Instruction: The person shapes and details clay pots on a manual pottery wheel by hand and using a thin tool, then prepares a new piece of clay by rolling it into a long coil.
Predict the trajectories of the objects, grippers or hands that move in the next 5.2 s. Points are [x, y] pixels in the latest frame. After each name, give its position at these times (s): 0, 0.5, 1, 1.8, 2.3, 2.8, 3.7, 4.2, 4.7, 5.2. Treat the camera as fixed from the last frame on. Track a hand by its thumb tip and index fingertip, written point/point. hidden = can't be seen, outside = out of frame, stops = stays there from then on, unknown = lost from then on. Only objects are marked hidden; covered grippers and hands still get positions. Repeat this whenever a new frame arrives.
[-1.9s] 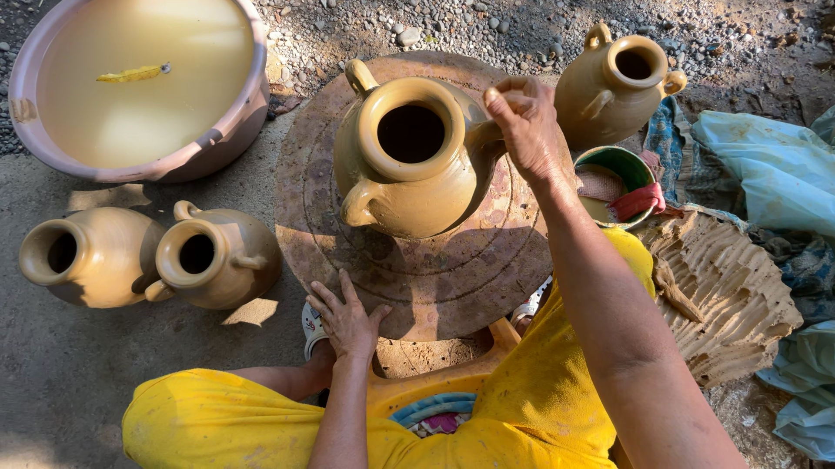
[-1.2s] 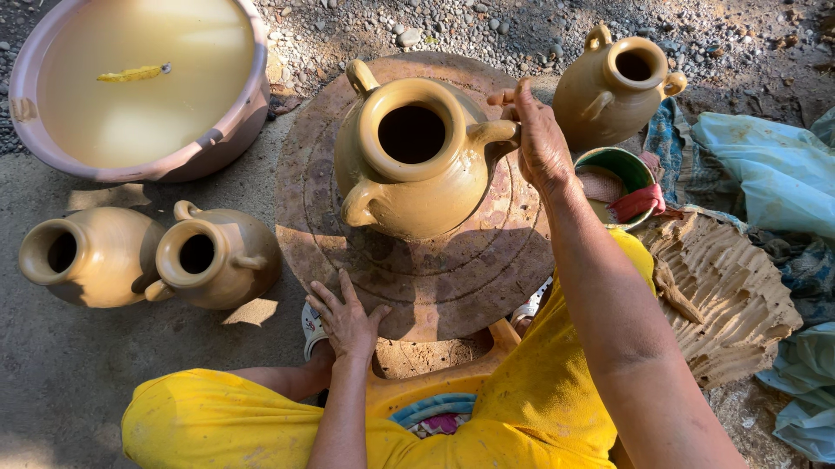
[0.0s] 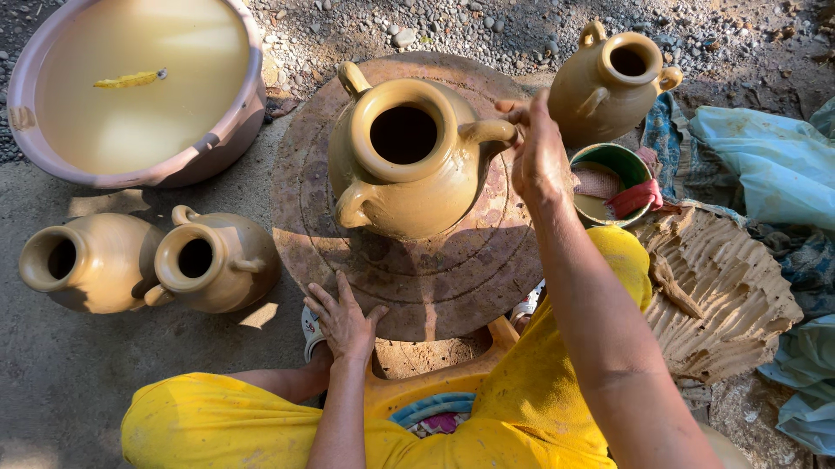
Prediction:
right hand: [550, 90]/[504, 115] [521, 165]/[525, 126] [480, 162]/[500, 111] [518, 146]/[499, 136] [484, 153]/[489, 128] [489, 157]/[490, 130] [487, 157]/[500, 121] [489, 173]/[490, 149] [494, 153]/[478, 153] [556, 104]/[514, 92]

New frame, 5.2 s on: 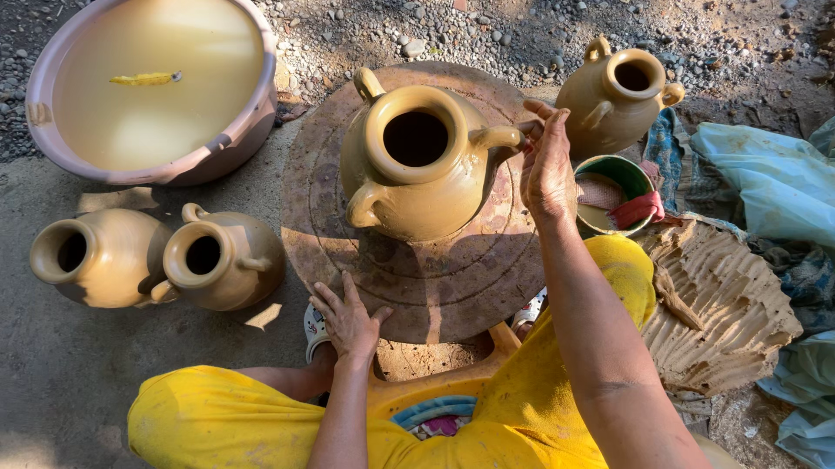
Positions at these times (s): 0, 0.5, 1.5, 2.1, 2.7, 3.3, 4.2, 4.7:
round pottery wheel: [428, 202] [428, 202] [417, 207] [420, 214] [413, 213] [424, 213] [413, 206] [413, 203]
left hand: [392, 312]/[344, 273] [391, 309]/[344, 269] [394, 308]/[348, 280] [414, 333]/[383, 341] [377, 318]/[330, 281] [429, 342]/[382, 302] [468, 360]/[443, 315] [395, 306]/[368, 288]
right hand: [569, 116]/[528, 102] [488, 140]/[491, 119] [522, 153]/[525, 118] [463, 213]/[506, 172] [486, 217]/[495, 181] [451, 253]/[507, 209] [495, 201]/[518, 169] [440, 243]/[435, 223]

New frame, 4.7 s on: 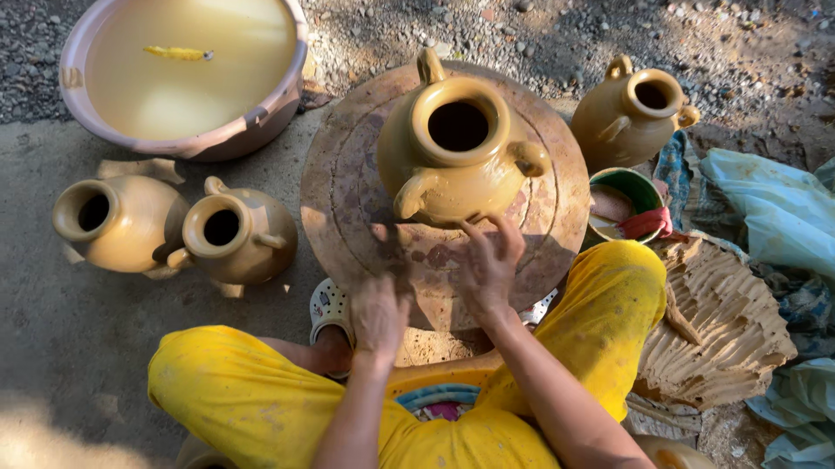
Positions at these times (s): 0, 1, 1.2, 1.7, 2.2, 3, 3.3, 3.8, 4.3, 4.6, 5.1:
three-handled clay pot: [451, 151] [457, 143] [458, 135] [465, 131] [462, 131] [457, 134] [451, 136] [456, 139] [453, 137] [453, 137] [446, 137]
round pottery wheel: [444, 197] [451, 190] [452, 184] [465, 180] [463, 181] [458, 183] [454, 183] [453, 188] stops
left hand: [411, 298]/[385, 279] [395, 296]/[357, 249] [401, 297]/[367, 247] [432, 293]/[396, 248] [456, 310]/[421, 260] [485, 337]/[454, 297] [490, 343]/[470, 284] [406, 294]/[371, 258] [417, 303]/[383, 257] [422, 299]/[388, 253] [431, 308]/[396, 264]
right hand: [464, 239]/[465, 217] [458, 233]/[454, 194] [469, 230]/[464, 196] [478, 233]/[475, 196] [480, 234]/[489, 196] [485, 228]/[508, 185] [496, 232]/[507, 191] [489, 219]/[520, 186] [509, 201]/[531, 182] [489, 196]/[530, 177] [510, 181]/[525, 175]

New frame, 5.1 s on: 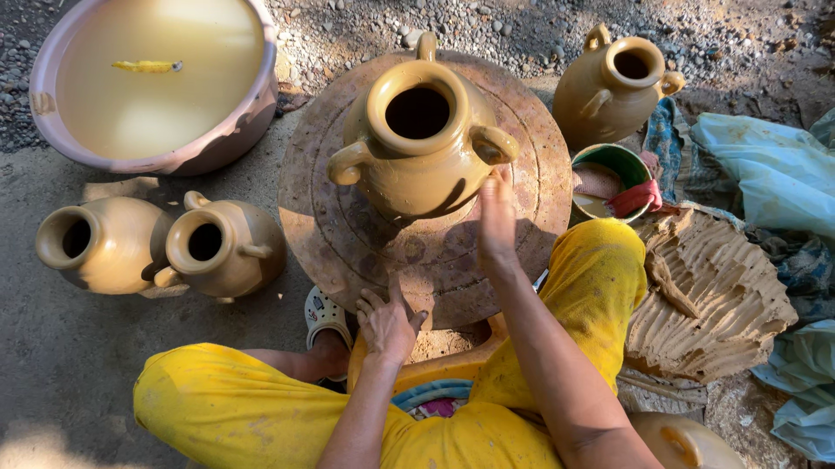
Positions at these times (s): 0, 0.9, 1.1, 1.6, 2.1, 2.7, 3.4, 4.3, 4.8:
three-handled clay pot: [420, 137] [408, 135] [422, 141] [418, 130] [414, 138] [416, 140] [416, 145] [445, 146] [463, 189]
round pottery wheel: [425, 189] [432, 182] [440, 187] [437, 178] [435, 185] [433, 184] [434, 191] [461, 177] [461, 177]
left hand: [426, 312]/[387, 271] [437, 324]/[405, 278] [457, 329]/[426, 287] [470, 347]/[459, 314] [472, 371]/[469, 328] [471, 375]/[473, 331] [446, 374]/[443, 309] [440, 285]/[429, 270] [392, 193]/[412, 197]
right hand: [490, 177]/[507, 167] [413, 246]/[404, 229] [401, 241]/[386, 204] [404, 250]/[396, 213] [423, 232]/[470, 190] [448, 203]/[487, 176] [432, 232]/[489, 178] [524, 177]/[518, 149] [462, 149]/[431, 141]

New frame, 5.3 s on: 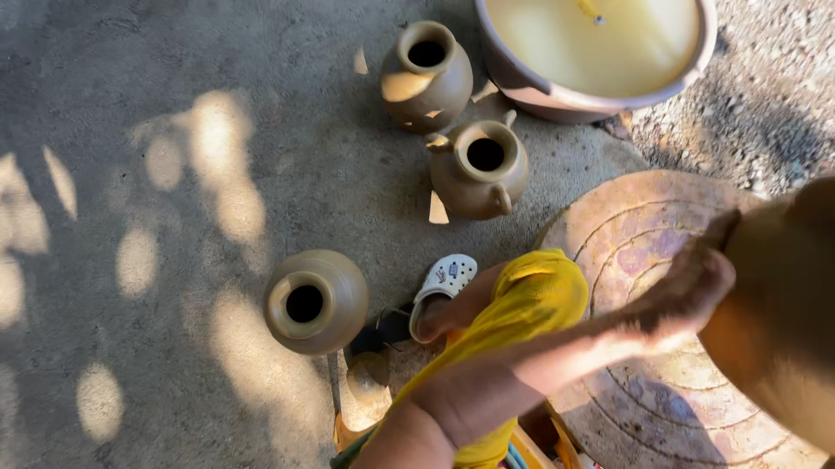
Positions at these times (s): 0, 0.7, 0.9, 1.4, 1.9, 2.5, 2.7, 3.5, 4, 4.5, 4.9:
three-handled clay pot: [780, 319] [283, 90] [297, 139] [332, 170] [339, 185] [344, 190] [487, 235] stops
clay pot without handles: [427, 77] [427, 77] [427, 77] [427, 77] [427, 77] [427, 77] [427, 77] [427, 77] [432, 109] [418, 95] [427, 61]
left hand: [726, 260]/[720, 216] [195, 183]/[258, 173] [223, 209]/[272, 205] [265, 199]/[306, 206] [275, 209]/[305, 222] [276, 215]/[308, 229] [270, 215]/[305, 229] [368, 78]/[365, 89] [389, 87]/[389, 102] [363, 64]/[373, 86] [344, 36]/[364, 51]
right hand: [785, 206]/[736, 169] [387, 124]/[366, 122] [379, 166]/[375, 162] [398, 189]/[394, 187] [400, 200]/[399, 199] [404, 206]/[398, 199] [401, 201]/[398, 200] [488, 99]/[500, 115] [464, 85]/[457, 108] [470, 76]/[451, 85] [528, 59]/[500, 76]

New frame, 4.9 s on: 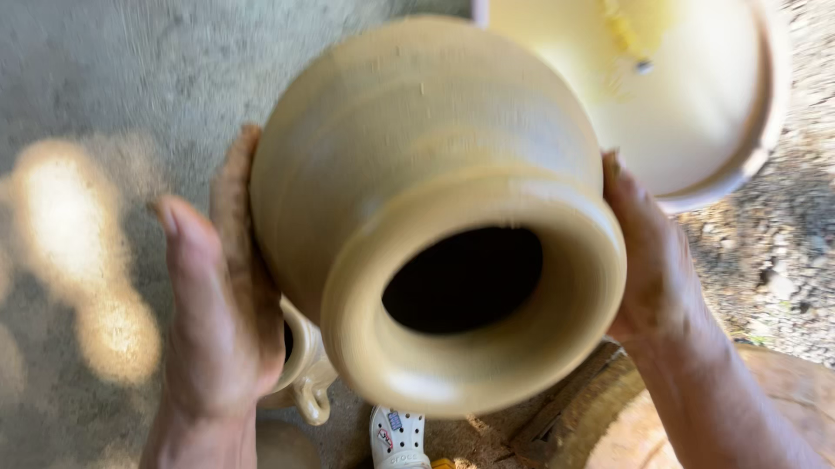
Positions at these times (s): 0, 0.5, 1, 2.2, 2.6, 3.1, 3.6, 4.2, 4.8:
clay pot without handles: [437, 219] outside outside outside outside outside outside stops
left hand: [172, 219]/[277, 127] outside/[762, 458] outside outside outside outside outside [628, 428]/[607, 399] [659, 351]/[645, 331]
right hand: [626, 156]/[550, 155] outside outside outside outside outside outside outside outside

